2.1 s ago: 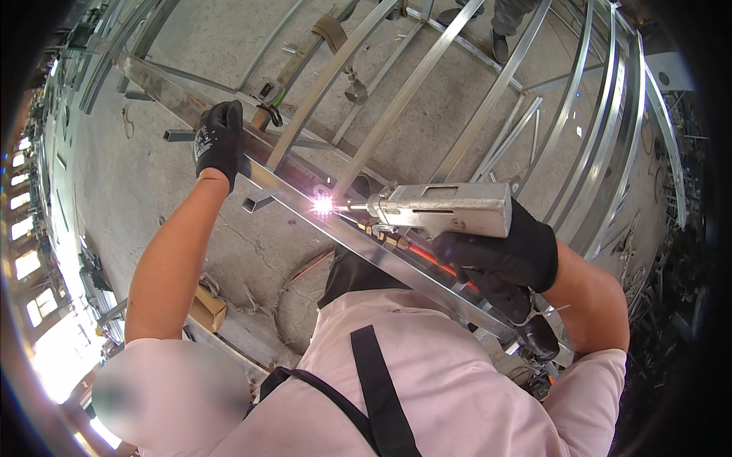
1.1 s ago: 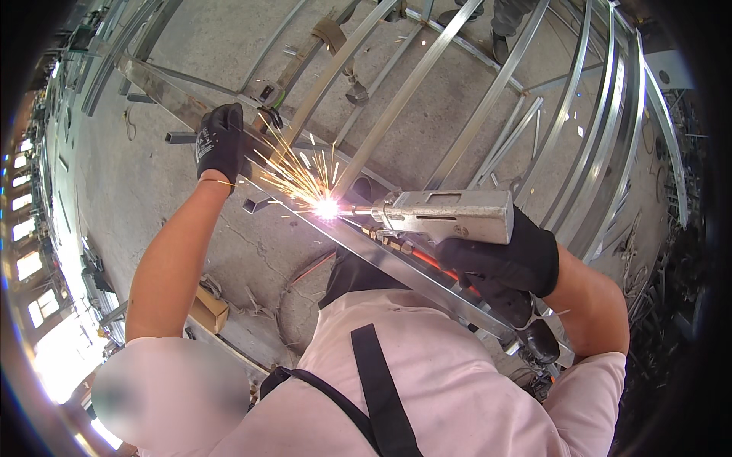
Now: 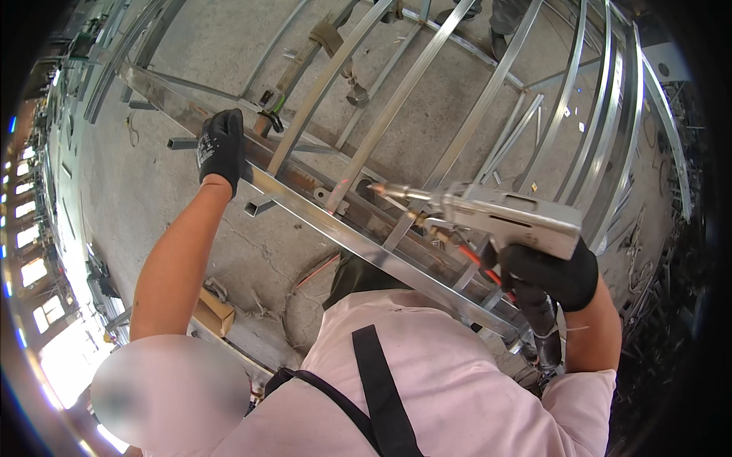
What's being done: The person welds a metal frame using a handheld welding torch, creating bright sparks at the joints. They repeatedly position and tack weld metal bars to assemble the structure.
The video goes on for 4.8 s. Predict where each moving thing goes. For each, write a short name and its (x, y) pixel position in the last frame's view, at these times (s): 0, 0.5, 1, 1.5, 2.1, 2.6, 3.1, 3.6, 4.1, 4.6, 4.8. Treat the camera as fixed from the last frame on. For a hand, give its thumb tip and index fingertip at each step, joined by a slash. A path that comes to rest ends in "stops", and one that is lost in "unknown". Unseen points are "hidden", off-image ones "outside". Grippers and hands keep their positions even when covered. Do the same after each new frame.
handheld laser welding torch: (503, 217) (594, 274) (605, 322) (591, 301) (595, 275) (596, 283) (596, 283) (593, 279) stops
small metal spacer plate with hole: (325, 197) (325, 197) (336, 193) (347, 189) (376, 190) (372, 213) hidden hidden hidden hidden hidden
left hand: (236, 112)/(233, 114) (249, 114)/(236, 96) (347, 204)/(354, 197) (361, 190)/(359, 179) (392, 174)/(389, 168) (398, 196)/(397, 194) (413, 210)/(400, 180) (396, 227)/(382, 176) (426, 226)/(409, 192) (426, 215)/(407, 191) (426, 201)/(403, 173)
right hand: (505, 257)/(493, 234) (582, 296)/(576, 287) (591, 332)/(586, 324) (587, 301)/(576, 298) (591, 284)/(582, 281) (571, 303)/(571, 299) stops

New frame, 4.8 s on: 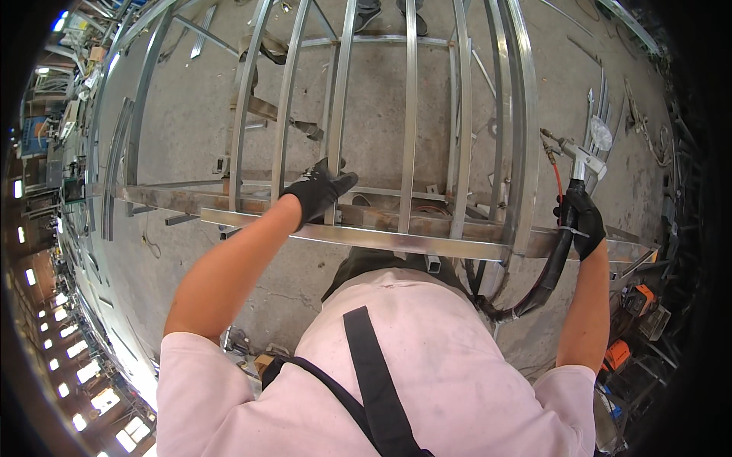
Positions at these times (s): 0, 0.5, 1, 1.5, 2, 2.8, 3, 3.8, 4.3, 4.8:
handheld laser welding torch: (582, 158) (581, 157) (583, 161) (586, 161) (576, 153) (626, 109) (461, 175) (395, 179) (385, 169) (396, 176)
square steel tube bar: (340, 97) (340, 94) (342, 113) (341, 117) (343, 111) (341, 99) (341, 104) (343, 110) stops
left hand: (356, 177)/(337, 167) (356, 150)/(333, 157) (329, 202)/(358, 180) (348, 195)/(364, 187) (348, 132)/(329, 123) (347, 135)/(331, 142) (346, 139)/(329, 141) (349, 140)/(330, 142) (353, 136)/(326, 150) (353, 135)/(330, 150)

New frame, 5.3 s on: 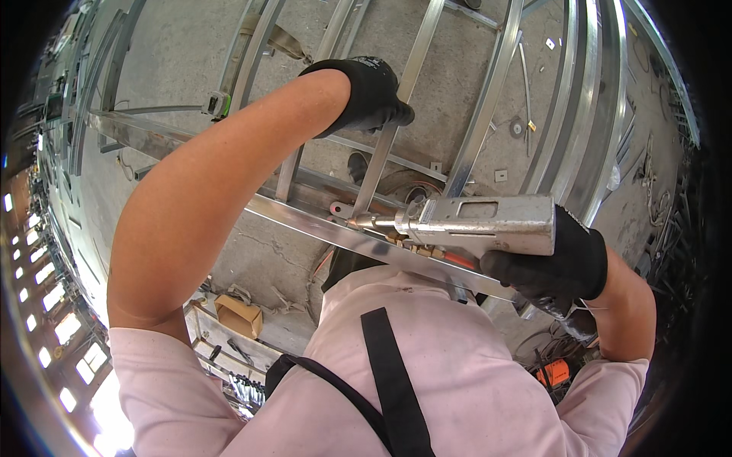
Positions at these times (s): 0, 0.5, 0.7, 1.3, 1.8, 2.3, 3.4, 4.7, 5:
handheld laser welding torch: (482, 224) (481, 224) (479, 224) (477, 225) (477, 225) (479, 225) (479, 226) (487, 233) (490, 236)
right hand: (485, 267)/(475, 239) (483, 271)/(467, 229) (483, 270)/(464, 226) (479, 269)/(461, 226) (481, 268)/(466, 229) (482, 268)/(464, 230) (482, 265)/(463, 229) (489, 271)/(467, 237) (489, 270)/(472, 241)

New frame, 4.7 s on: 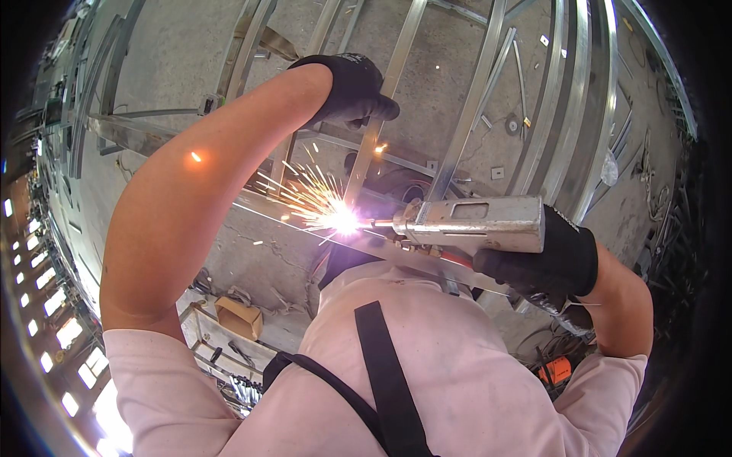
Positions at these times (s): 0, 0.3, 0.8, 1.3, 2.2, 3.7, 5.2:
handheld laser welding torch: (474, 224) (477, 227) (571, 231) (608, 255) (624, 221) (560, 251) hidden
small metal spacer plate with hole: (334, 206) (334, 206) (334, 206) (334, 206) (333, 202) (381, 183) hidden
square steel tube bar: (474, 98) (474, 98) (474, 98) (462, 107) (481, 101) (481, 101) (477, 116)
left hand: (393, 114)/(361, 120) (389, 118)/(360, 113) (402, 86)/(394, 42) (459, 159)/(419, 155) (322, 193)/(321, 185) (368, 179)/(365, 166) (477, 143)/(449, 116)
right hand: (476, 262)/(455, 229) (477, 261)/(460, 233) (568, 269)/(567, 240) (602, 274)/(584, 270) (621, 225)/(605, 222) (554, 219)/(559, 208) (444, 244)/(440, 232)

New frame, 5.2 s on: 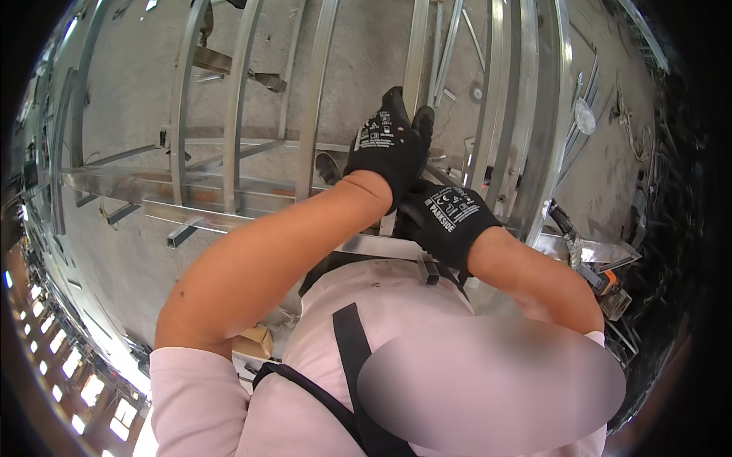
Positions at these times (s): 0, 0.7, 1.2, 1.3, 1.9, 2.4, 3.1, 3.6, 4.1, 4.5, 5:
handheld laser welding torch: hidden hidden hidden hidden hidden hidden (538, 151) hidden (664, 360) hidden (629, 190)
square steel tube bar: (413, 82) (409, 81) (409, 80) (408, 80) (409, 79) (410, 73) outside outside (412, 1) (399, 29) (410, 53)
left hand: (426, 113)/(394, 93) (423, 116)/(390, 97) (419, 112)/(389, 111) (420, 112)/(390, 112) (417, 116)/(387, 112) (415, 113)/(379, 111) (395, 106)/(366, 109) (404, 94)/(375, 92) (389, 87)/(361, 92) (381, 96)/(347, 97) (402, 112)/(367, 111)
right hand: (415, 225)/(409, 214) (417, 224)/(407, 210) (418, 222)/(409, 211) (418, 222)/(409, 211) (416, 218)/(408, 201) (572, 141)/(572, 137) (549, 164)/(543, 164) (628, 386)/(650, 346) (641, 353)/(641, 339) (688, 294)/(688, 270) (637, 242)/(621, 214)

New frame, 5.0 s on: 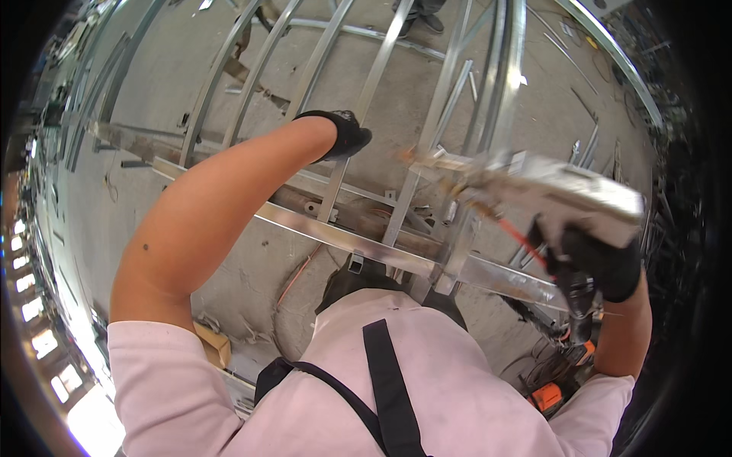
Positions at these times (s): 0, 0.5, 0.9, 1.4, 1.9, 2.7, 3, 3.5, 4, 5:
handheld laser welding torch: (555, 192) (435, 209) (450, 217) (477, 239) (432, 211) (416, 206) (414, 207) (416, 209) (421, 212) (433, 220)
square steel tube bar: (371, 86) (367, 97) (371, 93) hidden hidden (368, 97) stops
left hand: (366, 136)/(343, 134) (335, 154)/(344, 137) (364, 138)/(343, 137) unknown
right hand: (566, 241)/(551, 220) (442, 240)/(423, 220) (452, 254)/(436, 228) (481, 279)/(467, 253) (430, 247)/(422, 225) (417, 236)/(405, 221) (418, 239)/(403, 218) (419, 239)/(404, 220) (424, 243)/(407, 223) (437, 250)/(422, 229)

